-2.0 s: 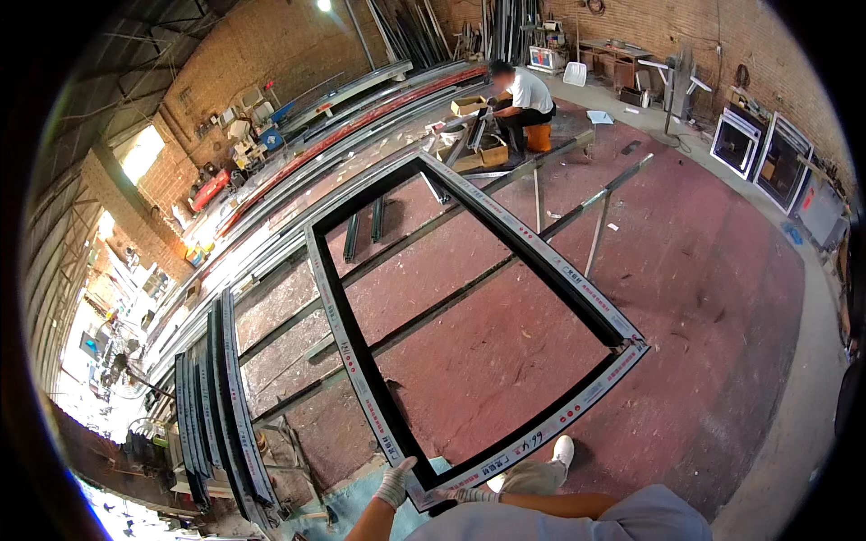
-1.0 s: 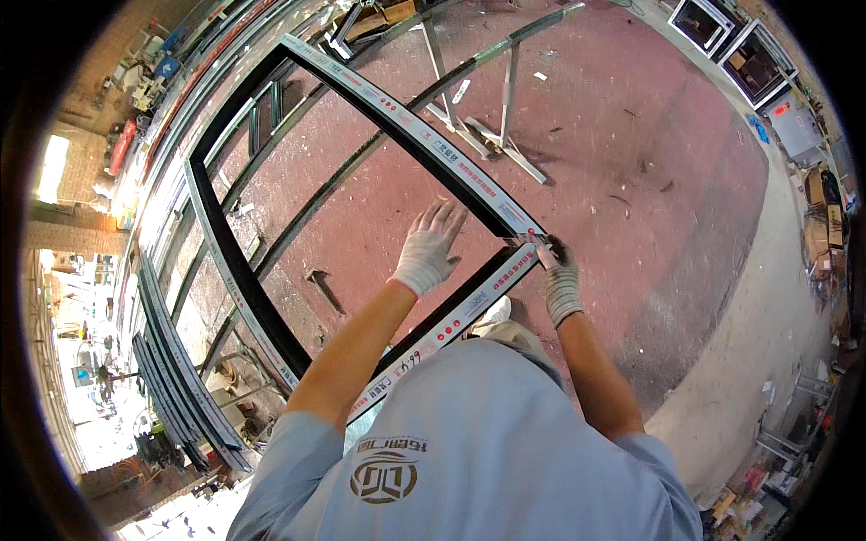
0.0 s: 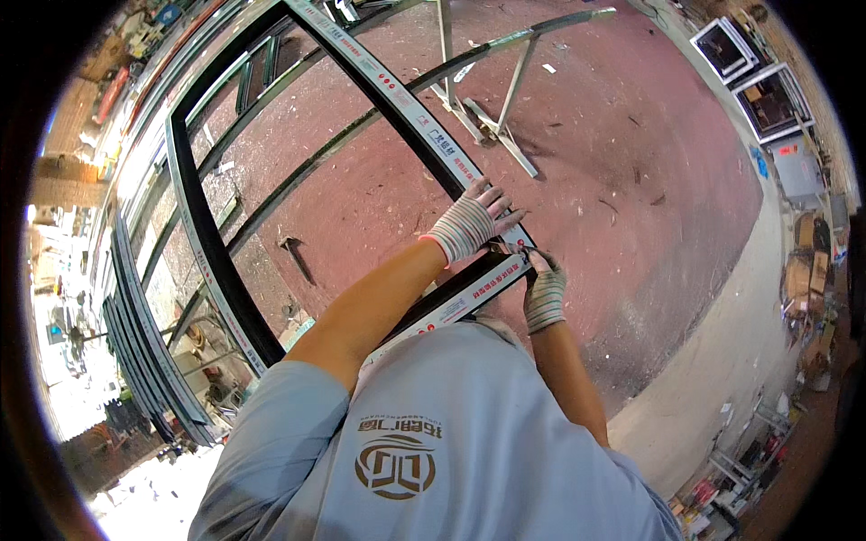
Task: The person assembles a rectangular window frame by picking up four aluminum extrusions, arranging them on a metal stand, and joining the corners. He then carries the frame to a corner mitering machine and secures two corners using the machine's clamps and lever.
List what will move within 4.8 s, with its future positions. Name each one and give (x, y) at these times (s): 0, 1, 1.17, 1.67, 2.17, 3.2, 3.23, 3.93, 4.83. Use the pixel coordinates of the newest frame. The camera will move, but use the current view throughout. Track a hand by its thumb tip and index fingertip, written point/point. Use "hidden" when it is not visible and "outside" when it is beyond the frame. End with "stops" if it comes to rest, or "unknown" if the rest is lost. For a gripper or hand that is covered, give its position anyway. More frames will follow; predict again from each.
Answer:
black aluminum window frame with white printed film: (338, 189) (315, 168) (332, 190) (339, 215) (346, 198) (354, 206) (354, 207) (353, 203) (364, 218)
left hand: (500, 232)/(522, 211) (493, 221)/(514, 208) (486, 235)/(506, 198) (468, 212)/(481, 159) (462, 219)/(486, 169) (498, 237)/(521, 208) (498, 237)/(521, 209) (493, 237)/(515, 204) (491, 249)/(496, 235)
right hand: (531, 253)/(532, 250) (532, 245)/(524, 243) (550, 252)/(535, 250) (522, 255)/(504, 246) (506, 257)/(500, 248) (517, 251)/(519, 243) (521, 252)/(523, 244) (524, 255)/(524, 245) (528, 255)/(525, 244)

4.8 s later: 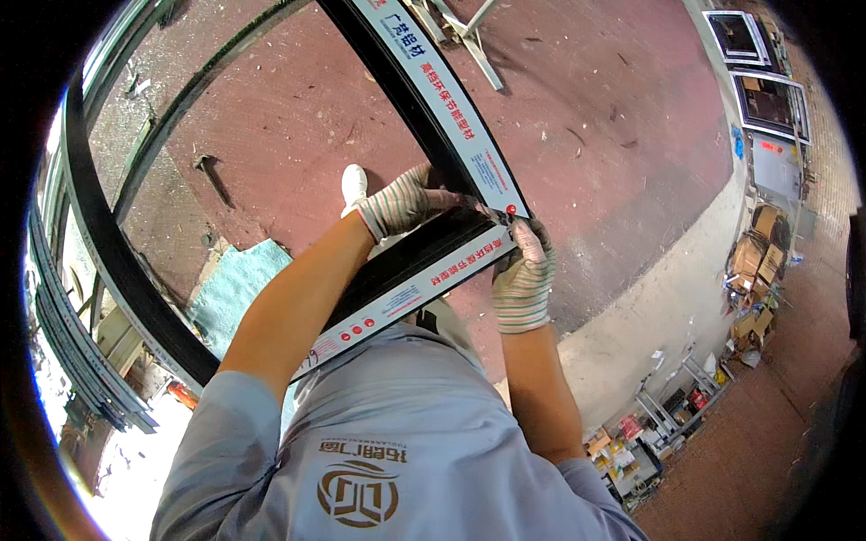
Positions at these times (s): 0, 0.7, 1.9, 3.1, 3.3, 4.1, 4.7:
black aluminum window frame with white printed film: (277, 149) (308, 175) (373, 189) (378, 200) (385, 202) (398, 201) (392, 206)
left hand: (464, 202)/(471, 179) (459, 199)/(465, 178) (444, 165)/(456, 107) (450, 160)/(455, 111) (449, 163)/(458, 113) (456, 176)/(475, 125) (448, 174)/(463, 122)

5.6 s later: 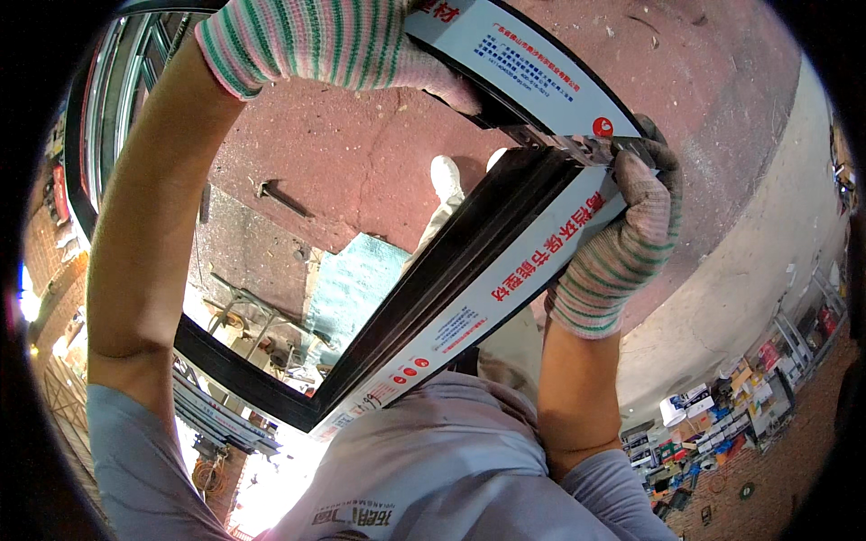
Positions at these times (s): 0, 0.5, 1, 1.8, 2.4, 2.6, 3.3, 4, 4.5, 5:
black aluminum window frame with white printed film: (338, 196) (342, 186) (344, 182) (335, 165) (284, 189) (237, 190) (154, 196) (158, 157) hidden hidden
left hand: (461, 95)/outside (462, 96)/(423, 2) (461, 97)/(412, 4) (472, 84)/(440, 8) (232, 168)/(174, 116) (180, 303)/(144, 308) (206, 323)/(200, 331) (144, 257)/(147, 264) (79, 246)/(79, 248) unknown
right hand: (639, 153)/(634, 128) (674, 188)/(610, 135) (600, 165)/(519, 132) (564, 128)/(502, 113) (680, 148)/(641, 134) (697, 42)/(664, 30) outside outside unknown

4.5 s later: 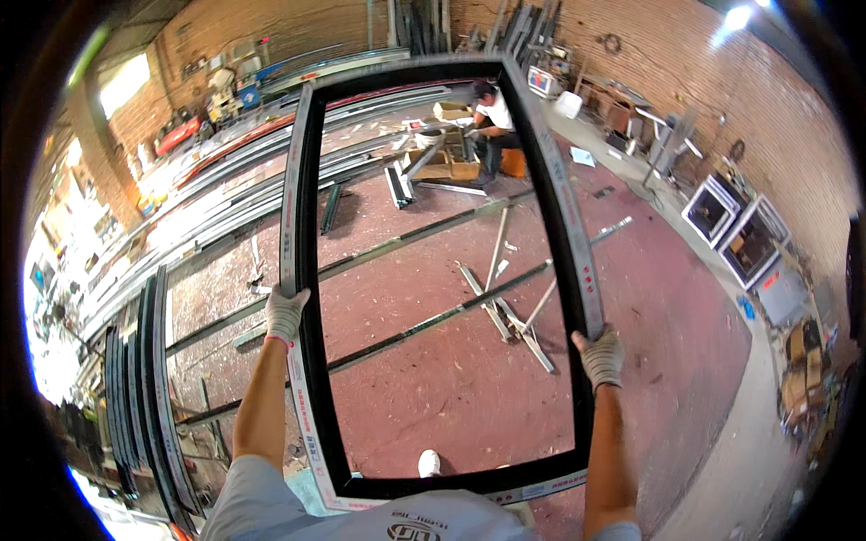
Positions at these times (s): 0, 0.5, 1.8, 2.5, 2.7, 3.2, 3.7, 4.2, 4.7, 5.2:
black aluminum window frame with white printed film: (440, 284) (624, 309) (622, 393) (626, 396) (624, 391) (624, 381) (634, 366) (661, 320) (645, 332) (651, 337)
left hand: (306, 291)/(291, 283) (468, 240)/(447, 224) (563, 342)/(555, 329) (558, 347)/(546, 330) (548, 347)/(539, 332) (559, 352)/(541, 339) (558, 320)/(557, 330) (622, 302)/(601, 306) (591, 341)/(571, 350) (604, 339)/(582, 351)
right hand: (575, 336)/(600, 330) (716, 368)/(723, 375) (666, 468)/(672, 474) (654, 469)/(662, 473) (652, 465)/(658, 468) (643, 456)/(655, 460) (639, 386)/(647, 391) (653, 366)/(656, 370) (663, 360)/(663, 366) (672, 361)/(669, 370)

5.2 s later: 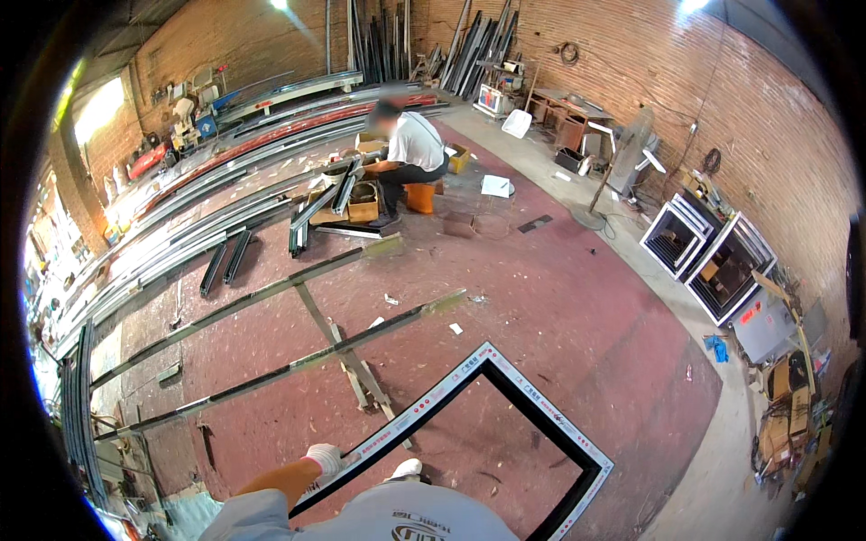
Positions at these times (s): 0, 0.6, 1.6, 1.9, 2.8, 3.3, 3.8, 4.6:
black aluminum window frame with white printed film: (467, 453) (500, 447) (631, 399) (677, 389) (738, 361) (767, 347) (783, 329) (788, 313)
left hand: (358, 457)/(341, 461) (400, 442)/(381, 449) (582, 333)/(558, 336) (631, 328)/(611, 332) (731, 309)/(720, 308) (761, 310)/(753, 310) (776, 298)/(771, 299) (781, 286)/(776, 285)
right hand: (510, 482)/(516, 485) (550, 521)/(546, 532) (628, 488)/(605, 505) (680, 465)/(663, 483) (725, 433)/(713, 442) (768, 408)/(761, 417) (789, 382)/(784, 390) (800, 361)/(795, 369)

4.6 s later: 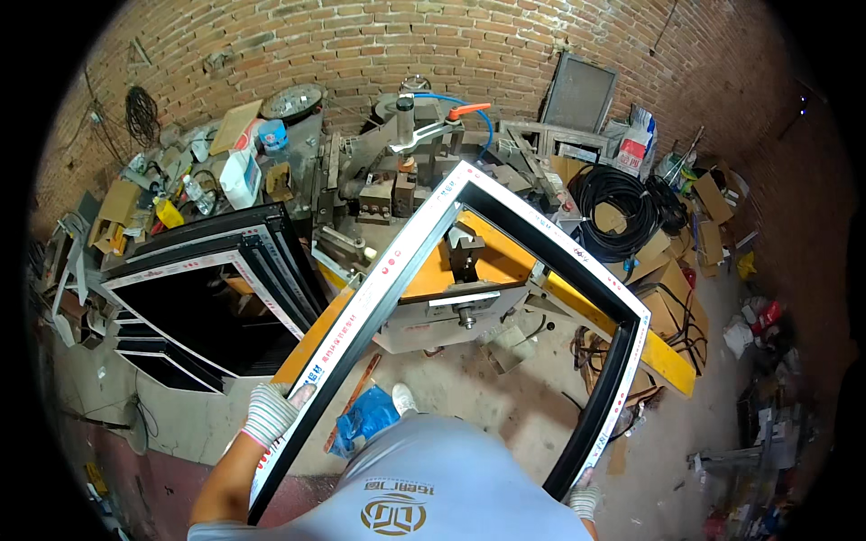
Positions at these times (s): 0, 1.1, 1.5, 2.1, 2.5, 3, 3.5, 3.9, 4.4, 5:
black aluminum window frame with white printed film: (453, 358) (460, 349) (433, 377) (461, 351) (459, 323) (462, 299) (458, 289) (463, 285) (467, 276) (471, 271)
left hand: (313, 394)/(296, 396) (319, 401)/(288, 365) (289, 445)/(256, 396) (287, 447)/(249, 394) (372, 338)/(359, 296) (424, 256)/(399, 242) (429, 253)/(404, 248) stops
right hand: (590, 469)/(581, 480) (582, 457)/(580, 475) (619, 394)/(619, 409) (612, 393)/(612, 418) (608, 335)/(619, 324) (500, 254)/(513, 240) (501, 254)/(514, 244) (503, 254)/(516, 243) stops

